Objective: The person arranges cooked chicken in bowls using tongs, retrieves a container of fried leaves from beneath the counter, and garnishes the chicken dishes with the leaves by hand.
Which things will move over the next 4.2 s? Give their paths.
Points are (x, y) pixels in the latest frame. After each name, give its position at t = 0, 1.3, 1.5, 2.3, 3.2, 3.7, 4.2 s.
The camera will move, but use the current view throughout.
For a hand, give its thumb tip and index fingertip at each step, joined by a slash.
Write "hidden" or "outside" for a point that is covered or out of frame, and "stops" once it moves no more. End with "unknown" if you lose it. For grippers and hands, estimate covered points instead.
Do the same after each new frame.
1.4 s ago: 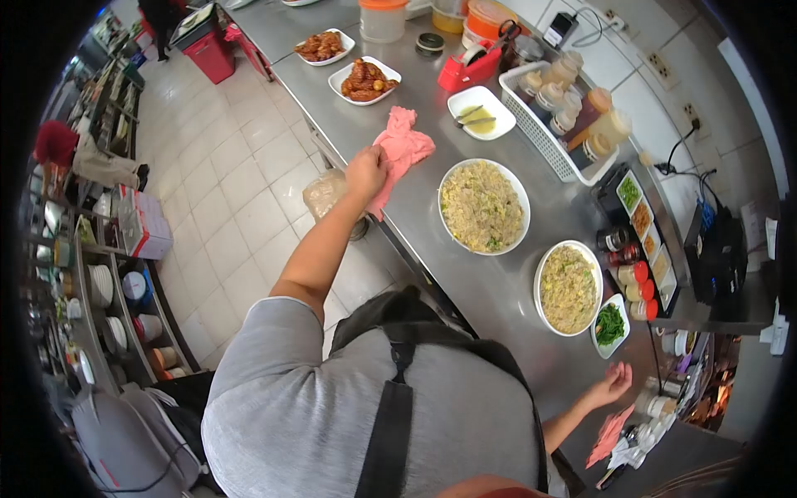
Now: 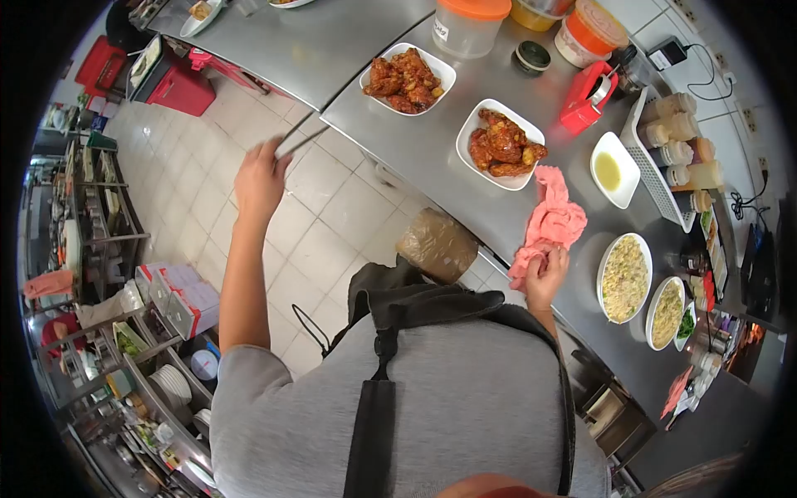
metal tongs: (299, 136) (365, 70) (361, 62) (391, 70) (352, 51) (357, 68) (362, 41)
glazed chicken piece: hidden hidden hidden hidden (383, 77) (386, 76) (390, 50)
left hand: (289, 156)/(280, 140) (351, 80)/(350, 67) (347, 73)/(348, 58) (359, 56)/(392, 50) (335, 47)/(334, 36) (347, 72)/(342, 64) (343, 45)/(339, 35)

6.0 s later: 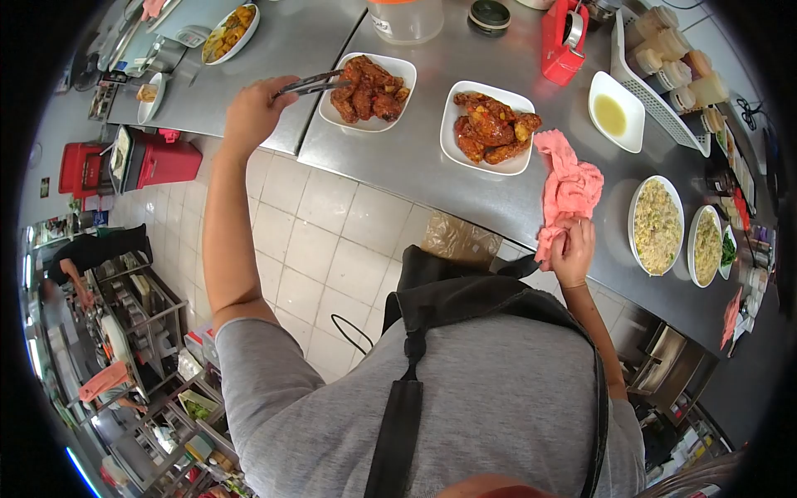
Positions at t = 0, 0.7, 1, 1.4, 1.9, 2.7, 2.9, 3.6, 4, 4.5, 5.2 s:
metal tongs: (314, 83) (363, 60) (521, 107) (533, 110) (509, 103) (467, 79) (509, 92) (495, 87) (484, 112) (505, 103) (546, 134)
glazed chicken drumette: (523, 126) (523, 126) (522, 125) (521, 118) (520, 108) hidden hidden hidden hidden hidden hidden
glazed chicken wing: (489, 120) (489, 120) (489, 120) (489, 120) (489, 120) (489, 120) (489, 120) (489, 120) (504, 124) (547, 160) (547, 160)
left hand: (292, 93)/(291, 78) (342, 72)/(345, 49) (498, 104)/(501, 87) (513, 102)/(513, 94) (490, 109)/(492, 93) (449, 74)/(456, 61) (485, 77)/(495, 66) (468, 76)/(493, 61) (452, 101)/(472, 88) (478, 92)/(499, 76) (530, 115)/(537, 109)

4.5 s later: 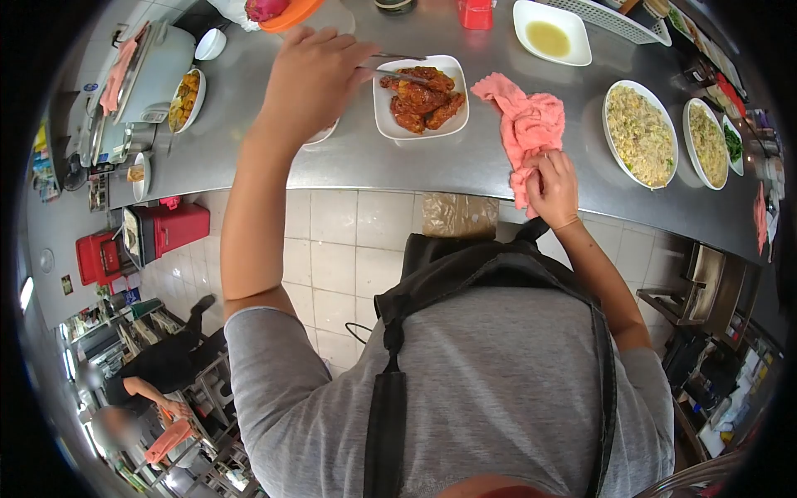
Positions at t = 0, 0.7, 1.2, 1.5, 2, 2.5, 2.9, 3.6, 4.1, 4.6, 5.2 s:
metal tongs: (392, 67) (456, 78) (453, 67) (442, 81) (442, 79) (393, 50) (399, 81) (431, 90) (425, 87) (416, 118) (406, 119)
left hand: (363, 71)/(374, 48) (430, 68)/(437, 59) (422, 62)/(422, 57) (409, 66)/(406, 62) (419, 60)/(416, 58) (363, 42)/(366, 36) (368, 80)/(380, 70) (401, 84)/(415, 72) (394, 84)/(409, 68) (399, 140)/(399, 115) (381, 139)/(385, 114)

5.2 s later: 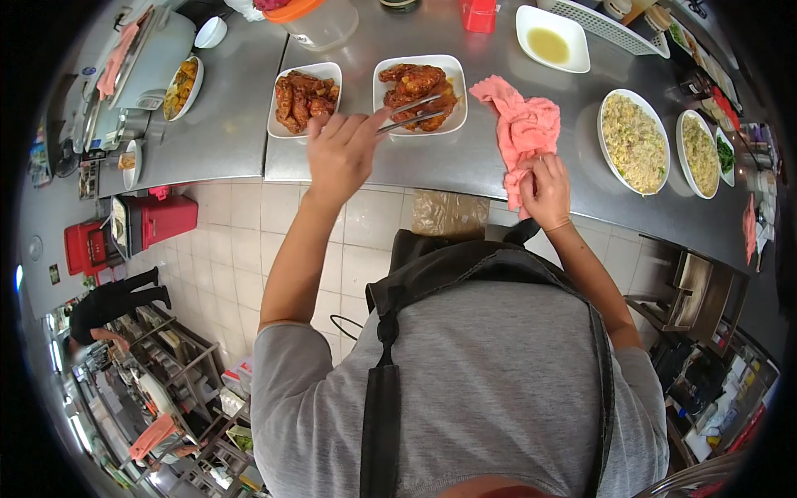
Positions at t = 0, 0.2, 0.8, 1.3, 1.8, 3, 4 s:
metal tongs: (407, 115) (380, 126) (396, 119) (367, 77) (363, 72) (290, 116) (278, 103)
left hand: (381, 134)/(387, 109) (362, 144)/(365, 122) (373, 139)/(379, 116) (348, 87)/(350, 77) (346, 86)/(346, 72) (265, 127)/(278, 107) (258, 118)/(257, 116)

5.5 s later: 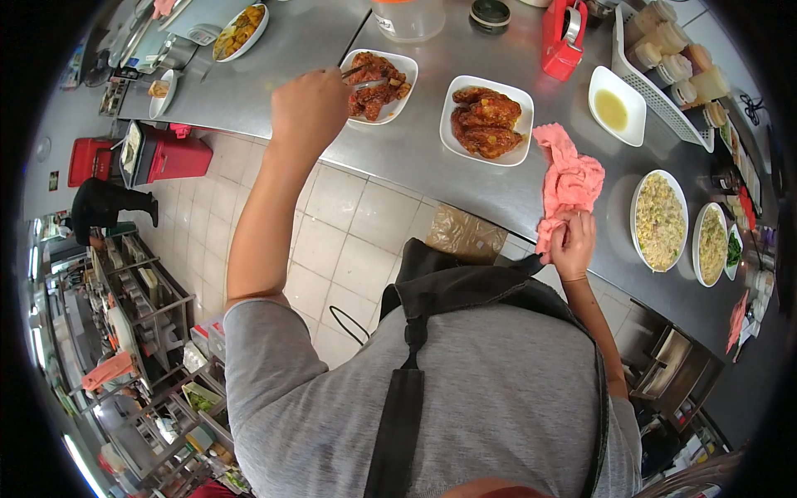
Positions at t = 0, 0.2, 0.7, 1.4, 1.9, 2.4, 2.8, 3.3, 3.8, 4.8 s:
metal tongs: (352, 76) (356, 89) (346, 94) (349, 120) (360, 103) (339, 91) (341, 95) (335, 94) (305, 112) (315, 68)
left hand: (348, 89)/(333, 88) (344, 96)/(332, 94) (338, 103)/(330, 90) (339, 125)/(332, 121) (348, 111)/(350, 89) (324, 103)/(319, 95) (330, 108)/(323, 97) (329, 109)/(319, 94) (300, 145)/(302, 144) (305, 79)/(302, 68)

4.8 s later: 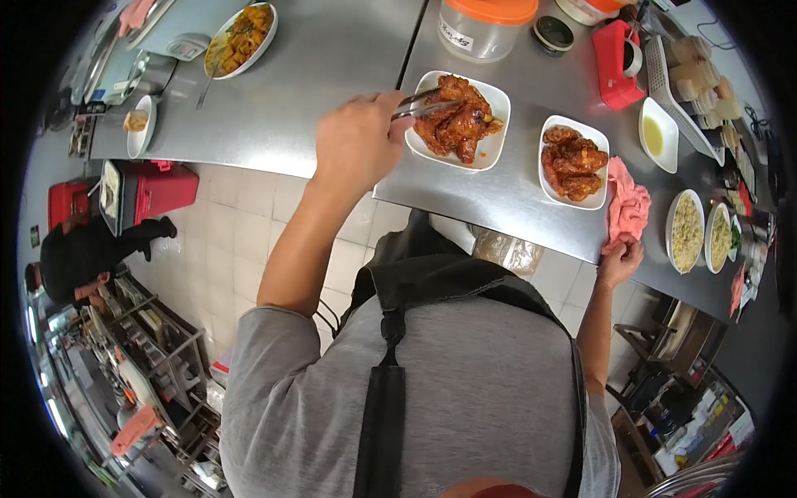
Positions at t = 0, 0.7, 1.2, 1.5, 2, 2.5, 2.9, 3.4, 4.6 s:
metal tongs: (421, 105) (409, 109) (403, 104) (433, 142) (417, 105) (428, 86) (429, 96) (427, 125) hidden
left hand: (408, 119)/(399, 102) (393, 120)/(391, 98) (385, 121)/(384, 99) (413, 155)/(415, 129) (396, 118)/(400, 94) (409, 90)/(422, 69) (402, 101)/(410, 74) (403, 135)/(408, 111) (475, 117)/(482, 106)

